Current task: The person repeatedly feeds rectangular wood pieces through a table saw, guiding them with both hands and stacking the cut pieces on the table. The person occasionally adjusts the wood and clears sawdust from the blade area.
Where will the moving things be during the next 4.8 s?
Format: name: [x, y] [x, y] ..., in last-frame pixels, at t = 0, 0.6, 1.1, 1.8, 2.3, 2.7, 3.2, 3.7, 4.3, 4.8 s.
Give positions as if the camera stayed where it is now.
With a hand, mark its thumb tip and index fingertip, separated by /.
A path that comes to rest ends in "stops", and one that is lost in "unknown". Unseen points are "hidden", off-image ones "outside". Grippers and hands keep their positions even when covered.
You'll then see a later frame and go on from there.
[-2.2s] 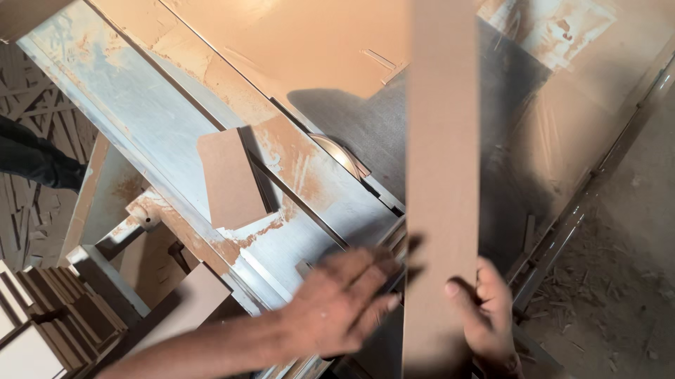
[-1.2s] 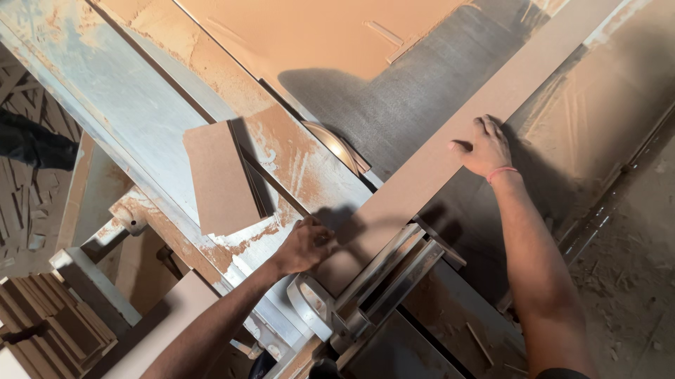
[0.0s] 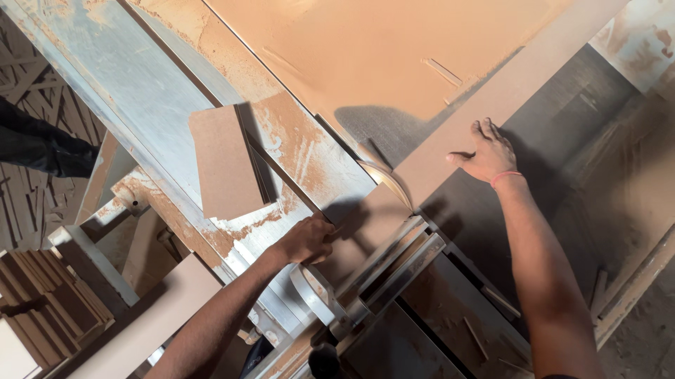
long brown MDF strip: [475, 132] [556, 105] [553, 105] [463, 125] [464, 136] [462, 140] [467, 143] [522, 111] [535, 112] [518, 137]
small rectangular MDF piece: hidden [362, 234] [363, 223] [230, 162] [230, 162] [230, 162] [230, 162] [230, 162] [230, 162] hidden
small rectangular MDF piece: hidden hidden hidden hidden hidden hidden hidden [362, 236] [351, 222] [235, 163]
left hand: [326, 250]/[322, 251] [332, 239]/[330, 233] [328, 226]/[329, 211] [335, 209]/[342, 197] [332, 244]/[328, 241] [332, 249]/[324, 245] [331, 249]/[322, 251] [330, 246]/[321, 251] [315, 229]/[313, 220] [222, 179]/[213, 167]
right hand: [448, 158]/[477, 122] [495, 154]/[530, 140] [516, 143]/[537, 144] [468, 186]/[461, 191] [455, 153]/[477, 127] [450, 161]/[479, 125] [450, 159]/[480, 122] [479, 162]/[509, 129] [515, 143]/[525, 148] [513, 147]/[511, 151]

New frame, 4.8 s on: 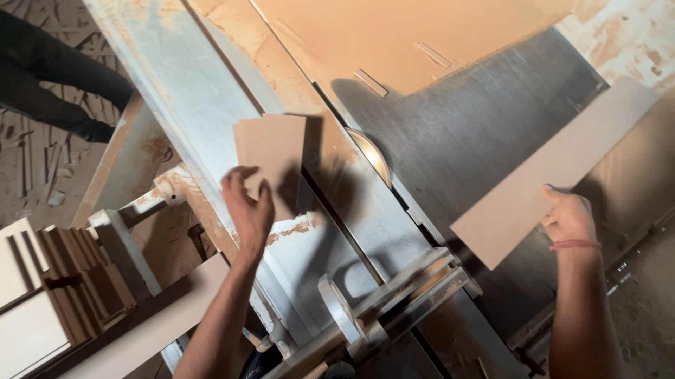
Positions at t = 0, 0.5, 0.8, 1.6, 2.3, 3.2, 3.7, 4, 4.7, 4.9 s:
long brown MDF strip: [554, 174] [479, 193] [470, 187] [470, 192] [523, 164] [546, 173] [483, 198] [446, 209] [429, 219] [430, 217]
small rectangular MDF piece: hidden hidden hidden hidden [386, 254] [318, 182] [272, 161] stops
metal sliding saw table with fence: [258, 179] [258, 179] [258, 179] [262, 171] [260, 176] [261, 172] [261, 172] [261, 172] [263, 167] [261, 165]
left hand: [267, 183]/[259, 171] [368, 236]/[374, 226] [358, 251]/[361, 243] [350, 257]/[353, 253] [350, 257]/[355, 248] [295, 204]/[288, 187] [376, 210]/[384, 212] [369, 239]/[371, 211] [354, 254]/[348, 251] [356, 253]/[349, 251]
right hand: [547, 183]/[545, 187] [553, 184]/[546, 188] [493, 177]/[512, 160] [485, 192]/[511, 170] [507, 196]/[530, 175] [556, 170]/[556, 177] [505, 206]/[496, 214] [536, 183]/[540, 186] [482, 197]/[499, 170] [483, 194]/[500, 167]

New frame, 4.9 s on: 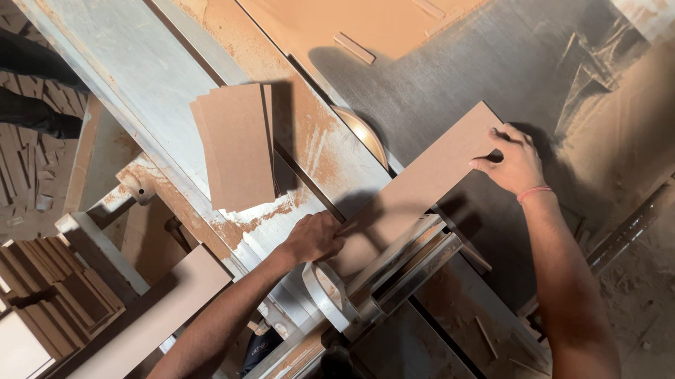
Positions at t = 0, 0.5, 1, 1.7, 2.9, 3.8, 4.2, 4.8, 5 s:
long brown MDF strip: [418, 194] [418, 200] [474, 156] [491, 179] [375, 218] [371, 229] [376, 236] [371, 241] [362, 241]
small rectangular MDF piece: hidden hidden [370, 235] [365, 235] [225, 152] stops
metal sliding saw table with fence: [225, 158] [222, 169] [221, 172] [216, 170] [222, 159] [223, 162] [223, 167] [215, 171] [214, 173]
left hand: [342, 240]/[335, 238] [340, 237]/[335, 243] [337, 238]/[330, 244] [344, 245]/[334, 232] [349, 225]/[347, 208] [332, 236]/[338, 235] [333, 237]/[339, 237] [337, 235]/[338, 226] [340, 238]/[338, 228]
right hand: [473, 164]/[489, 133] [471, 164]/[488, 133] [491, 164]/[511, 135] [517, 142]/[533, 142] [458, 191]/[455, 182] [350, 282]/[363, 267] [352, 273]/[370, 276] [350, 270]/[369, 272] [354, 275]/[368, 278]

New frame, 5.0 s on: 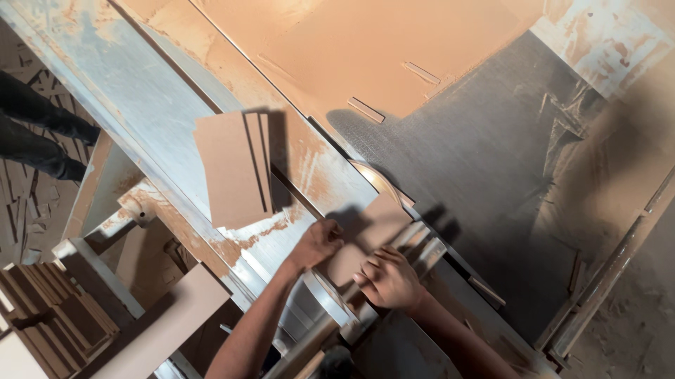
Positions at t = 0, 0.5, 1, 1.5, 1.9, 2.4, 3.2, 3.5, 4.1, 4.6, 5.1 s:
long brown MDF strip: [364, 238] [272, 167] [240, 169] [240, 169] [240, 169] [240, 169] hidden hidden hidden hidden hidden
long brown MDF strip: [153, 324] [153, 324] outside outside [139, 378] [270, 325] [280, 321] [276, 328] [213, 305] [181, 220] [500, 188]
metal sliding saw table with fence: [226, 179] [234, 183] [234, 183] [234, 183] [234, 183] [234, 183] [239, 179] [234, 182] [241, 183] stops
curved metal flip stop: [327, 298] [327, 298] [327, 298] [336, 290] [355, 313] [354, 311] [334, 292] stops
left hand: [341, 243]/[338, 235] [262, 186]/[256, 172] [225, 280]/[212, 259] [169, 356]/[139, 323] [234, 343]/[205, 309] [273, 327]/[260, 306] [273, 325]/[260, 307] [273, 328]/[253, 316] [178, 372]/[159, 343] [207, 239]/[226, 224] [428, 337]/[420, 293]
right hand: [357, 273]/[370, 276] [363, 287]/[368, 284] [390, 282]/[382, 274] [359, 324]/[363, 281] [378, 374]/[381, 324] [377, 372]/[373, 318] [352, 249]/[363, 242] [352, 253]/[365, 249] [360, 235]/[355, 222] [396, 320]/[399, 297] [467, 262]/[464, 258]

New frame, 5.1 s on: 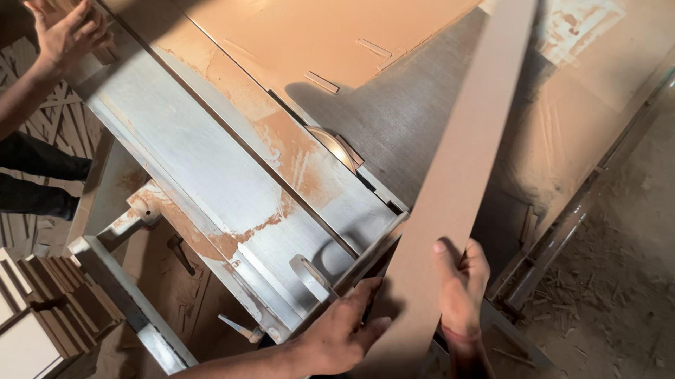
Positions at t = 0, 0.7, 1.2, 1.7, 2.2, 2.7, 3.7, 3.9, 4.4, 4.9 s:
long brown MDF strip: [464, 168] [449, 140] [450, 134] [447, 130] [452, 131] [504, 88] [526, 103] [524, 98] [391, 116] [422, 111]
small rectangular MDF piece: hidden hidden hidden hidden hidden [361, 231] [343, 201] [279, 195] [168, 259] [156, 274]
left hand: [392, 313]/[387, 273] [335, 240]/[342, 226] [325, 242]/[330, 232] [328, 244]/[328, 240] [323, 243]/[327, 240] [323, 243]/[329, 236] [306, 221]/[308, 222] [249, 220]/[252, 220] [154, 297]/[150, 293] [143, 313]/[138, 310]
right hand: [439, 245]/[440, 243] [450, 142]/[469, 124] [440, 160]/[460, 132] [441, 162]/[458, 131] [440, 160]/[457, 130] [450, 144]/[472, 118] [503, 175]/[520, 175] [534, 171]/[551, 176] [480, 160]/[493, 156] [479, 151]/[493, 147]

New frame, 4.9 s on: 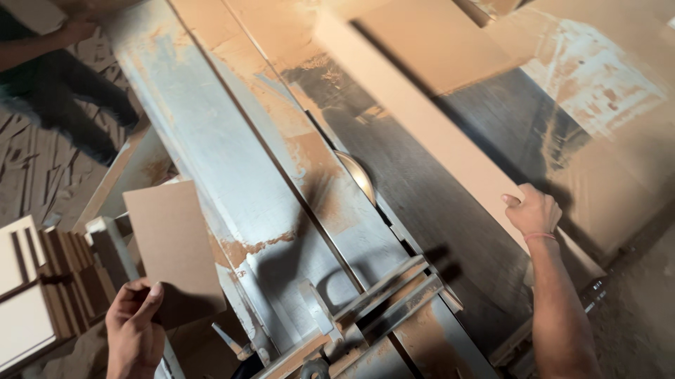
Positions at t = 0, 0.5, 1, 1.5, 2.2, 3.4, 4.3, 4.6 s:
long brown MDF strip: [454, 147] [626, 286] [502, 265] [573, 346] [481, 278] [514, 310] [553, 274] [547, 298]
small rectangular MDF piece: [175, 253] [165, 261] [194, 251] [189, 253] [174, 257] [179, 265] [247, 195] [253, 172]
left hand: [155, 287]/[151, 283] [156, 283]/[151, 288] [181, 290]/[178, 290] [176, 293]/[173, 292] [165, 303]/[160, 303] [170, 305]/[167, 307] [235, 212]/[230, 205] [243, 208]/[233, 193]
right hand: [504, 196]/[519, 195] [599, 328]/[617, 350] outside outside [480, 359]/[484, 365] [547, 347]/[570, 356] [450, 336]/[473, 321] [469, 330]/[448, 298]

